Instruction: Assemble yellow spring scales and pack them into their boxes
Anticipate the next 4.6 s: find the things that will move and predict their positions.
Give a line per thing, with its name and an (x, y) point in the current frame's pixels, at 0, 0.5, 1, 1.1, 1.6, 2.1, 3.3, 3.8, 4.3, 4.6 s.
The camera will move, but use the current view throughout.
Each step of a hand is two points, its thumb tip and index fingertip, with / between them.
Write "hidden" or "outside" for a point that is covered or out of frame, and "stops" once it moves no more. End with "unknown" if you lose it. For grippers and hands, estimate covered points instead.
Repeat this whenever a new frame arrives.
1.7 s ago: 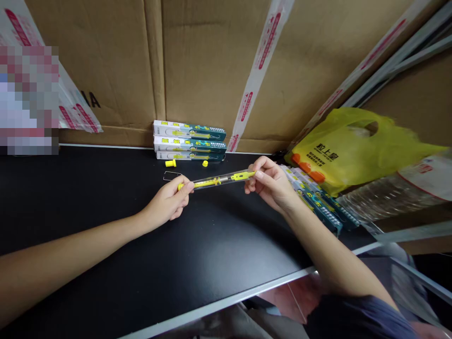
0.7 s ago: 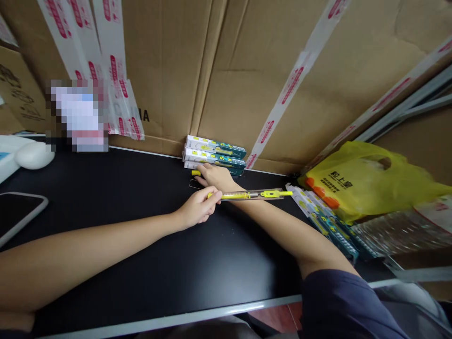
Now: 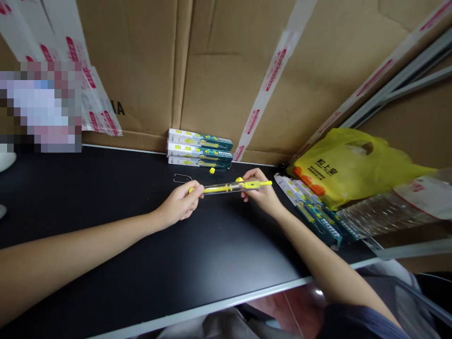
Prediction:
yellow flanged sleeve plug: (239, 180) (267, 173) (259, 179) (258, 179) (261, 185) (260, 182) (258, 178) (254, 180) (255, 182) (251, 185)
right hand: (239, 185)/(246, 178) (269, 168)/(265, 169) (260, 174)/(259, 175) (259, 173)/(259, 175) (261, 171)/(263, 183) (260, 173)/(257, 176) (259, 182)/(260, 175) (253, 187)/(256, 177) (256, 187)/(254, 176) (258, 183)/(257, 183)

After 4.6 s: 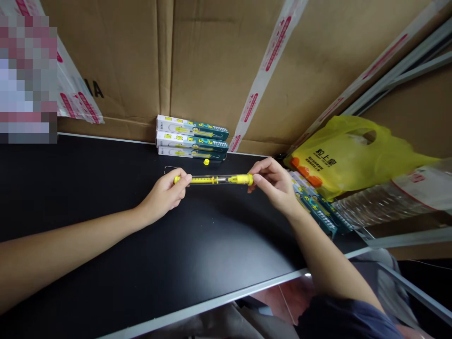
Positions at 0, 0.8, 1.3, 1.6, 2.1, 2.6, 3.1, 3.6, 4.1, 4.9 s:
yellow flanged sleeve plug: (246, 179) (251, 191) (251, 191) (246, 173) (246, 173) (247, 176) (246, 178) (246, 176) (246, 182) (245, 172)
small yellow screw cap: (206, 162) (206, 162) (232, 164) (255, 166) (258, 171) (256, 175) (256, 177) (255, 175) (254, 182) (255, 170)
right hand: (254, 176)/(253, 175) (207, 172)/(208, 168) (223, 170)/(225, 170) (255, 166)/(254, 163) (257, 171)/(256, 168) (254, 172)/(254, 170) (255, 170)/(257, 173) (253, 171)/(254, 178) (249, 168)/(254, 169) (252, 173)/(254, 171)

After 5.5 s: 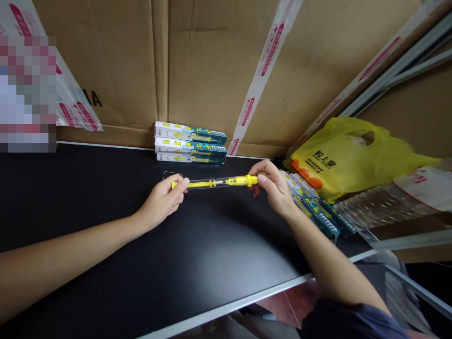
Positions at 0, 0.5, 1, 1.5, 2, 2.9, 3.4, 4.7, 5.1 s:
right hand: (256, 175)/(251, 178) (250, 180)/(250, 184) (249, 177)/(247, 192) (258, 174)/(249, 177) (251, 178)/(249, 182) (261, 171)/(249, 175) (250, 180)/(250, 177) (245, 183)/(243, 178) (248, 184)/(245, 179)

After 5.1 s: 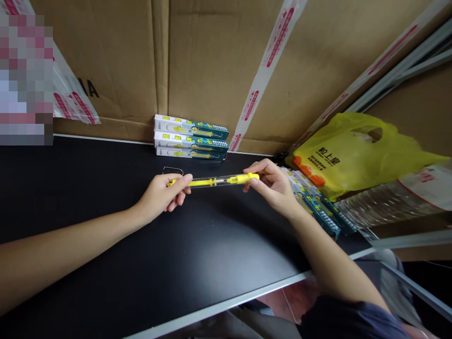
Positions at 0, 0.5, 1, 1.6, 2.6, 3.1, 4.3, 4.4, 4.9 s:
left hand: (192, 175)/(188, 194) (190, 173)/(183, 192) stops
right hand: (250, 180)/(247, 174) (246, 184)/(245, 176) (244, 185)/(244, 178) (240, 182)/(242, 175) (241, 185)/(244, 178) (240, 182)/(241, 177) stops

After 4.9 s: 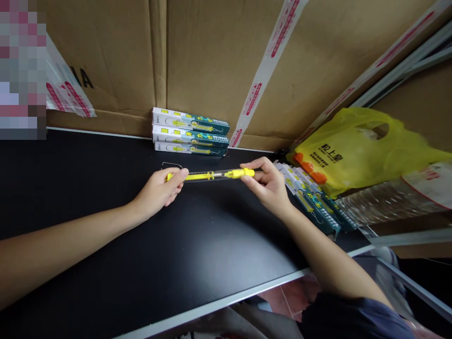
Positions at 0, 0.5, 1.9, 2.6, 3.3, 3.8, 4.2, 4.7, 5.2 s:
small yellow screw cap: (251, 172) (253, 171) (249, 179) (251, 179) (249, 180) (249, 182) (251, 181) stops
left hand: (191, 169)/(178, 187) (189, 168)/(179, 187) (192, 172)/(180, 179) stops
right hand: (241, 177)/(243, 171) (248, 177)/(245, 169) (241, 184)/(243, 177) (241, 184)/(243, 176) (240, 185)/(242, 180) (239, 188)/(243, 180) (238, 188)/(244, 180) (242, 184)/(250, 173) (245, 185)/(251, 178)

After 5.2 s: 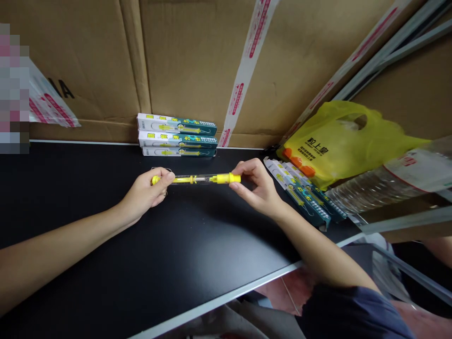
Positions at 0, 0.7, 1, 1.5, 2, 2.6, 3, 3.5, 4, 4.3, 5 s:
clear and yellow spring scale body: (194, 179) (194, 181) (194, 181) (197, 179) (208, 199) (210, 201) (210, 201) (194, 178) (185, 155) (187, 159) (187, 159)
yellow flanged sleeve plug: (225, 178) (224, 183) (224, 183) (226, 175) (231, 178) (229, 175) (228, 175) (210, 167) (190, 147) (193, 150) (194, 151)
small yellow screw cap: (237, 178) (237, 183) (237, 183) (239, 174) (240, 171) (237, 168) (235, 167) (218, 160) (194, 138) (197, 141) (198, 143)
left hand: (178, 173)/(170, 184) (176, 175)/(168, 184) (177, 174)/(169, 185) (179, 177)/(172, 189) (194, 215)/(189, 213) (202, 220)/(200, 216) (202, 220)/(198, 221) (201, 187)/(202, 157) (194, 159)/(192, 130) (196, 165)/(194, 141) (195, 166)/(195, 142)
right hand: (230, 186)/(235, 178) (227, 190)/(234, 182) (229, 189)/(234, 181) (230, 183)/(232, 171) (238, 178)/(231, 168) (237, 175)/(226, 164) (235, 173)/(223, 165) (216, 171)/(207, 160) (192, 145)/(186, 139) (198, 142)/(189, 138) (196, 148)/(197, 145)

